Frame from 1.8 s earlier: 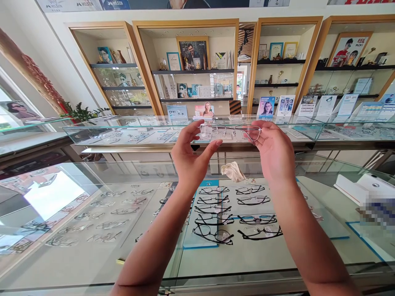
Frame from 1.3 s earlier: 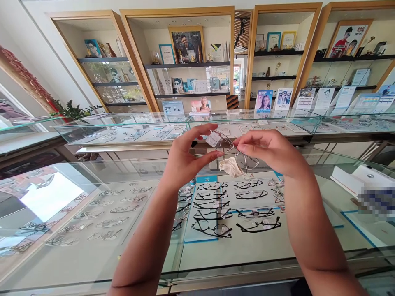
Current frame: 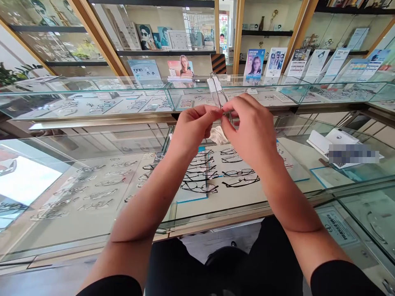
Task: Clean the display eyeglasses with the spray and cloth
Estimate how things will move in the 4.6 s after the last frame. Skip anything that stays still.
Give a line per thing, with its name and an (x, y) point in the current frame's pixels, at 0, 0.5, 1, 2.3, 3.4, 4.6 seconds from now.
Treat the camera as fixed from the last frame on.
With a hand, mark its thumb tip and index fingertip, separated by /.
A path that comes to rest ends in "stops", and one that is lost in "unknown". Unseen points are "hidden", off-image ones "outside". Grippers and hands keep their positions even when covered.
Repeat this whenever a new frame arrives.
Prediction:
thin metal-frame eyeglasses: (222, 103) (246, 151) (242, 160) (238, 166) stops
black-frame eyeglasses with tag: (233, 160) (233, 160) hidden (236, 149) (208, 133) (216, 133)
left hand: (222, 109)/(220, 118) (235, 150)/(236, 151) (235, 162)/(235, 165) (229, 152)/(238, 150) (206, 139)/(208, 142) (212, 143)/(210, 145)
right hand: (215, 113)/(215, 116) (267, 109)/(276, 124) (252, 115)/(265, 130) (259, 113)/(268, 129) (207, 142)/(210, 148) (221, 139)/(216, 127)

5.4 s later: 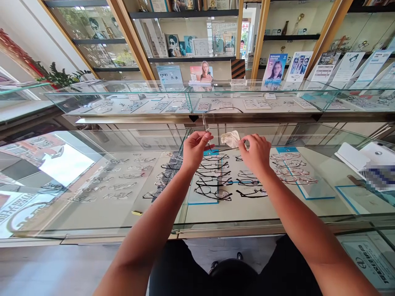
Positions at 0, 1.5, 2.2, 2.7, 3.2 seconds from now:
black-frame eyeglasses with tag: (209, 134) (227, 141) (232, 142) stops
left hand: (212, 135)/(209, 138) (225, 147)/(225, 147) (190, 133)/(189, 135) (195, 139)/(189, 135) (198, 145)/(194, 142)
right hand: (239, 141)/(240, 141) (223, 152)/(222, 149) (226, 150)/(221, 146) stops

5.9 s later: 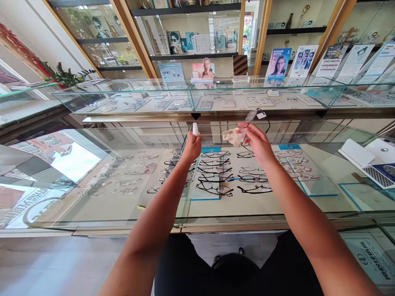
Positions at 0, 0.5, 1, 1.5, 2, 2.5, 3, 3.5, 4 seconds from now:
black-frame eyeglasses with tag: (251, 126) (251, 125) (254, 123) (265, 120) (261, 118) (262, 118) (254, 121) (245, 127) (236, 135)
beige cleaning cloth: (233, 136) (233, 136) (233, 136) (233, 136) (233, 132) (229, 127) (213, 135) (213, 139) (218, 145)
right hand: (244, 127)/(237, 126) (245, 125)/(238, 125) (249, 122)/(242, 122) (258, 115)/(249, 116) (255, 116)/(246, 117) (254, 116)/(246, 117) (249, 123)/(242, 123) (243, 131)/(234, 130) (240, 138)/(229, 141)

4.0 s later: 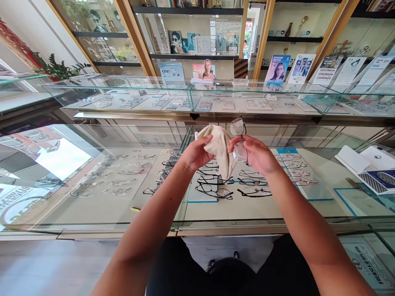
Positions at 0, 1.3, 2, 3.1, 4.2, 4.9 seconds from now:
black-frame eyeglasses with tag: (239, 137) (248, 132) (247, 133) (241, 136) (227, 147) (227, 150)
beige cleaning cloth: (219, 147) (232, 152) (232, 158) (222, 153) (224, 146) (234, 141)
left hand: (214, 135)/(219, 133) (231, 145)/(225, 135) (235, 145)/(229, 157) (222, 135)/(212, 143) (225, 139)/(218, 139) (229, 143)/(222, 157)
right hand: (243, 141)/(231, 144) (249, 132)/(239, 135) (247, 134)/(237, 140) (239, 140)/(230, 145) (225, 150)/(221, 163) (226, 150)/(221, 164)

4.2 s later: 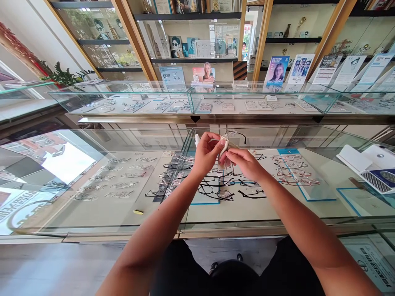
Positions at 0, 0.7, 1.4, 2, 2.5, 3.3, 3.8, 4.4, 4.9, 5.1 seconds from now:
black-frame eyeglasses with tag: (227, 149) (226, 151) (227, 151) (230, 150) (229, 151) (233, 153) (232, 152) (230, 153) (228, 153) (241, 149)
beige cleaning cloth: (224, 147) (234, 143) (233, 142) (225, 145) (226, 146) (229, 149) (227, 148) (227, 149) (228, 147) (228, 140)
left hand: (225, 141)/(218, 141) (229, 144)/(223, 159) (226, 141)/(224, 149) (234, 153)/(228, 149) (234, 151)/(227, 148) (225, 144)/(226, 153) (231, 155)/(229, 154) (232, 149)/(226, 163) (222, 137)/(223, 153) (217, 134)/(223, 144)
right hand: (225, 152)/(221, 164) (226, 152)/(221, 166) (231, 153)/(228, 163) (230, 151)/(230, 160) (229, 153)/(228, 161) (234, 153)/(233, 164) (232, 152)/(231, 163) (229, 155)/(228, 165) (229, 153)/(228, 163) (240, 143)/(238, 151)

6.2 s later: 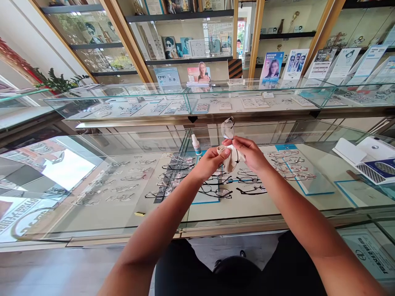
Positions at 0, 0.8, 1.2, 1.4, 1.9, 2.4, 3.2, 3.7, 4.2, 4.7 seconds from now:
black-frame eyeglasses with tag: (231, 140) (230, 140) (231, 140) (230, 140) (228, 141) (228, 141) (230, 141) (229, 141) (231, 140) (224, 136)
beige cleaning cloth: (231, 157) (233, 154) (231, 155) (230, 156) (229, 157) (228, 156) (226, 154) (229, 157) (235, 155) (224, 152)
left hand: (231, 150)/(228, 162) (239, 161)/(227, 162) (236, 153)/(228, 161) (235, 151)/(229, 161) (232, 147)/(226, 164) (240, 159)/(228, 161) (233, 148)/(229, 151) (227, 143)/(221, 161) (241, 160)/(231, 159) (234, 150)/(225, 154)
right hand: (232, 140)/(226, 146) (235, 139)/(231, 145) (234, 140)/(229, 145) (234, 140)/(231, 144) (230, 144)/(228, 146) (230, 143)/(227, 146) (229, 142)/(224, 145) (231, 141)/(224, 144) (233, 138)/(229, 142) (229, 140)/(219, 140)

